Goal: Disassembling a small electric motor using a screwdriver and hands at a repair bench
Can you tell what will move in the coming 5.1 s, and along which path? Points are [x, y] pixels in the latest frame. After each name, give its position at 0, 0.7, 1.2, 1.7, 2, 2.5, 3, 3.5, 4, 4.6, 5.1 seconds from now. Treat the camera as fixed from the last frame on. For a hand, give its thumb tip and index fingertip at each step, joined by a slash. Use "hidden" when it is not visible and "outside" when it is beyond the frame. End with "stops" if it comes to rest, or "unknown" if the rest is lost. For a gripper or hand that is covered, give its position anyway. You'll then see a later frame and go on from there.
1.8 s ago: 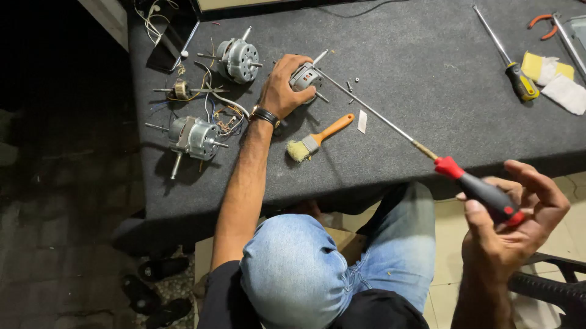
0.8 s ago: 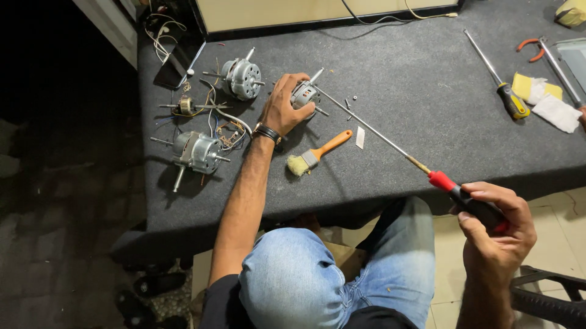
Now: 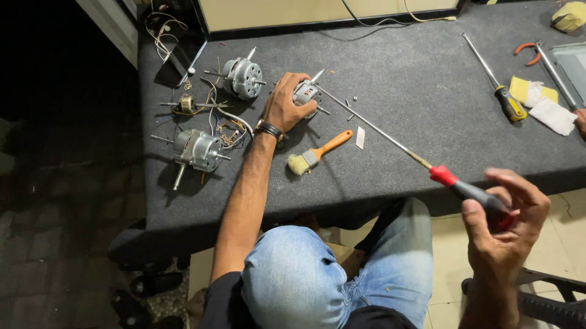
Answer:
long screwdriver with red and black handle: [417, 157] [420, 153] [426, 150] [422, 150] [425, 148] [426, 145] [420, 148] stops
left hand: [313, 102]/[310, 82] [313, 101]/[310, 81] [314, 101]/[310, 82] [312, 101]/[308, 81] [312, 101]/[309, 82] [312, 102]/[308, 82] [312, 101]/[307, 81] [313, 102]/[303, 74] [313, 102]/[306, 78] [314, 102]/[295, 63] [314, 102]/[305, 79]
right hand: [472, 201]/[504, 182] [479, 198]/[513, 178] [515, 191]/[508, 182] [495, 192]/[515, 169] [490, 189]/[524, 169] [501, 182]/[516, 170] [509, 187]/[489, 196] [496, 182]/[498, 183] [485, 190]/[498, 179] stops

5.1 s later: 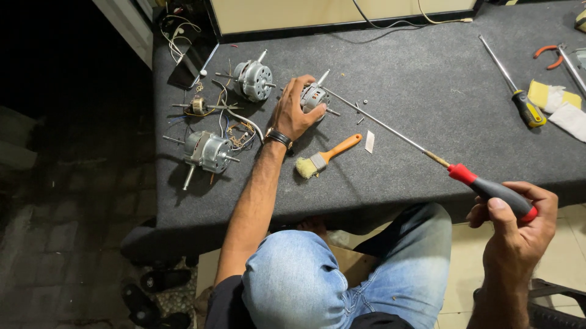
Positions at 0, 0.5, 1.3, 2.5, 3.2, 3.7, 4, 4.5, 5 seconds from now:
long screwdriver with red and black handle: [432, 155] [432, 155] [453, 146] [415, 129] stops
grey metal motor end cover: [318, 100] [317, 100] [318, 102] [318, 99] [318, 96] [320, 94] [320, 97] [325, 104] [360, 112]
small silver screw: hidden hidden hidden [336, 95] hidden hidden hidden hidden [356, 100]
left hand: [322, 106]/[315, 82] [324, 106]/[314, 85] [321, 107]/[315, 88] [326, 109]/[317, 81] [325, 106]/[317, 78] [305, 85]/[317, 75] [308, 86]/[316, 72] [306, 85]/[315, 74] [299, 84]/[308, 74]
right hand: [496, 199]/[509, 190] [497, 197]/[511, 188] [505, 192]/[520, 186] [341, 95]/[343, 95] [337, 107]/[338, 103] [351, 87]/[354, 77] [312, 123]/[324, 86] [317, 125]/[330, 91] [356, 131]/[358, 95]

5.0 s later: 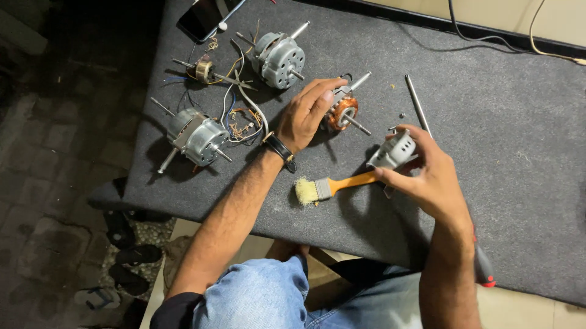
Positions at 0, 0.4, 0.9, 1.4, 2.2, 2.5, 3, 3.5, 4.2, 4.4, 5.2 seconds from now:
small electric motor with copper windings: [340, 108] [344, 111] [348, 114] [353, 117] stops
grey metal motor end cover: [394, 152] [417, 155] [414, 174] [408, 197] [323, 141] [319, 143] [311, 132] [320, 145] [316, 151] [308, 138] [322, 154]
paintbrush with orange handle: [335, 186] [335, 186] [335, 186] [335, 186] [335, 186] [335, 186] [332, 184] [344, 162] [328, 199] [347, 207] [354, 224]
small flat cutter blade: [388, 191] [388, 191] [388, 191] [388, 191] [388, 191] [388, 191] [388, 191] [388, 191] [388, 191] [388, 191] [390, 175]
left hand: [330, 94]/[347, 82] [341, 102]/[355, 88] [348, 107]/[356, 86] [371, 203]/[387, 155] [308, 138]/[314, 111] [303, 143]/[312, 117] [282, 125]/[300, 108] [294, 141]/[315, 110] [293, 146]/[312, 139] [281, 134]/[302, 108] [299, 149]/[321, 121]
right hand: [378, 175]/[400, 128] [396, 179]/[440, 132] [392, 200]/[436, 155] [383, 226]/[425, 177] outside outside [342, 198]/[338, 177] [359, 183]/[352, 178] [338, 221]/[334, 212] [354, 227]/[352, 216] [387, 186]/[399, 174]

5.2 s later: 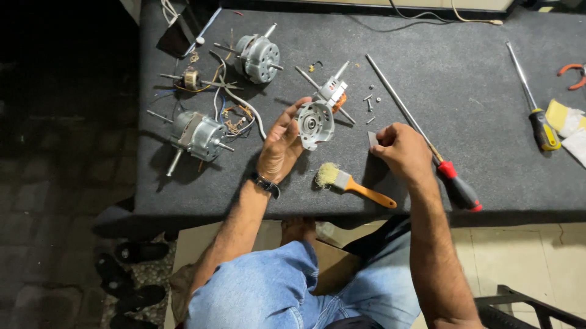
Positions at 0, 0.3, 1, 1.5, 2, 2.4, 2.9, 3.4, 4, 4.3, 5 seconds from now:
grey metal motor end cover: [314, 124] [312, 125] [300, 132] [318, 125] stops
small flat cutter blade: [374, 141] [363, 137] [329, 100] [320, 103] [318, 102] [319, 96] [322, 96] stops
left hand: [295, 121]/[307, 99] [288, 111]/[312, 101] [274, 113]/[310, 109] [300, 120]/[310, 106] [309, 129]/[306, 103] [312, 132]/[305, 101] [317, 136]/[308, 101] [318, 140]/[310, 105] stops
right hand: [373, 150]/[381, 138] [365, 144]/[374, 122] [326, 107]/[332, 105] [325, 114]/[328, 106] [322, 118]/[325, 111] [322, 113]/[325, 104] [325, 110]/[327, 104] [323, 112]/[325, 106] [324, 112]/[326, 108] stops

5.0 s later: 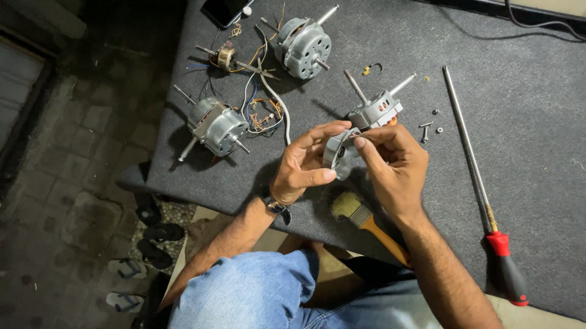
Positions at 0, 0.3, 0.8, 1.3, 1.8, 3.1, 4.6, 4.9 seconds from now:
grey metal motor end cover: [342, 153] [339, 150] [317, 156] [320, 163] [325, 165] [331, 156] [331, 164] [331, 164]
small flat cutter blade: [351, 136] [354, 136] [333, 153] [324, 161] [327, 163] [329, 155] stops
left hand: [336, 177]/[340, 130] [322, 162]/[337, 122] [291, 131]/[334, 134] [294, 135]/[341, 137] [301, 139]/[346, 143] [304, 142]/[337, 128] [311, 149]/[341, 133] [310, 149]/[338, 132]
right hand: [360, 138]/[365, 136] [363, 137]/[367, 135] [337, 158]/[342, 153] [326, 164]/[329, 157] [332, 165]/[334, 162] [335, 154]/[340, 147] [342, 157]/[346, 153] [342, 158]/[345, 153]

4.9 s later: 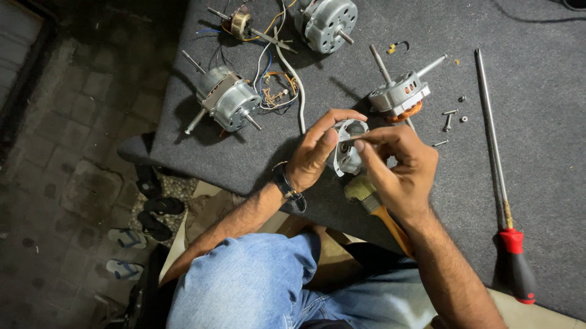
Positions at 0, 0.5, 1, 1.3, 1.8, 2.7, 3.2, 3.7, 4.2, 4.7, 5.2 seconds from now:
grey metal motor end cover: [349, 146] [349, 147] [349, 146] [349, 146] [350, 145] [351, 144] [351, 144] [351, 142] [354, 139] [359, 134] [361, 133]
small flat cutter blade: [348, 139] [352, 137] [353, 136] [350, 138] [352, 136] [353, 135] [355, 137] [358, 136] [360, 135] [364, 131] [370, 127]
left hand: [329, 129]/[359, 113] [330, 135]/[359, 116] [333, 134]/[360, 116] [332, 135]/[361, 115] [332, 135]/[359, 114] [332, 137]/[357, 113] [340, 146]/[357, 112] [348, 159]/[357, 110] [359, 169]/[358, 103] [365, 167]/[361, 105] [366, 165]/[363, 104]
right hand: [362, 141]/[365, 135] [363, 137]/[367, 132] [365, 136]/[370, 132] [364, 138]/[369, 133] [365, 136]/[371, 133] [366, 133]/[371, 132] [365, 134]/[370, 132] [368, 135]/[374, 134] [370, 131]/[378, 128] [375, 128]/[381, 128] [380, 124]/[385, 124]

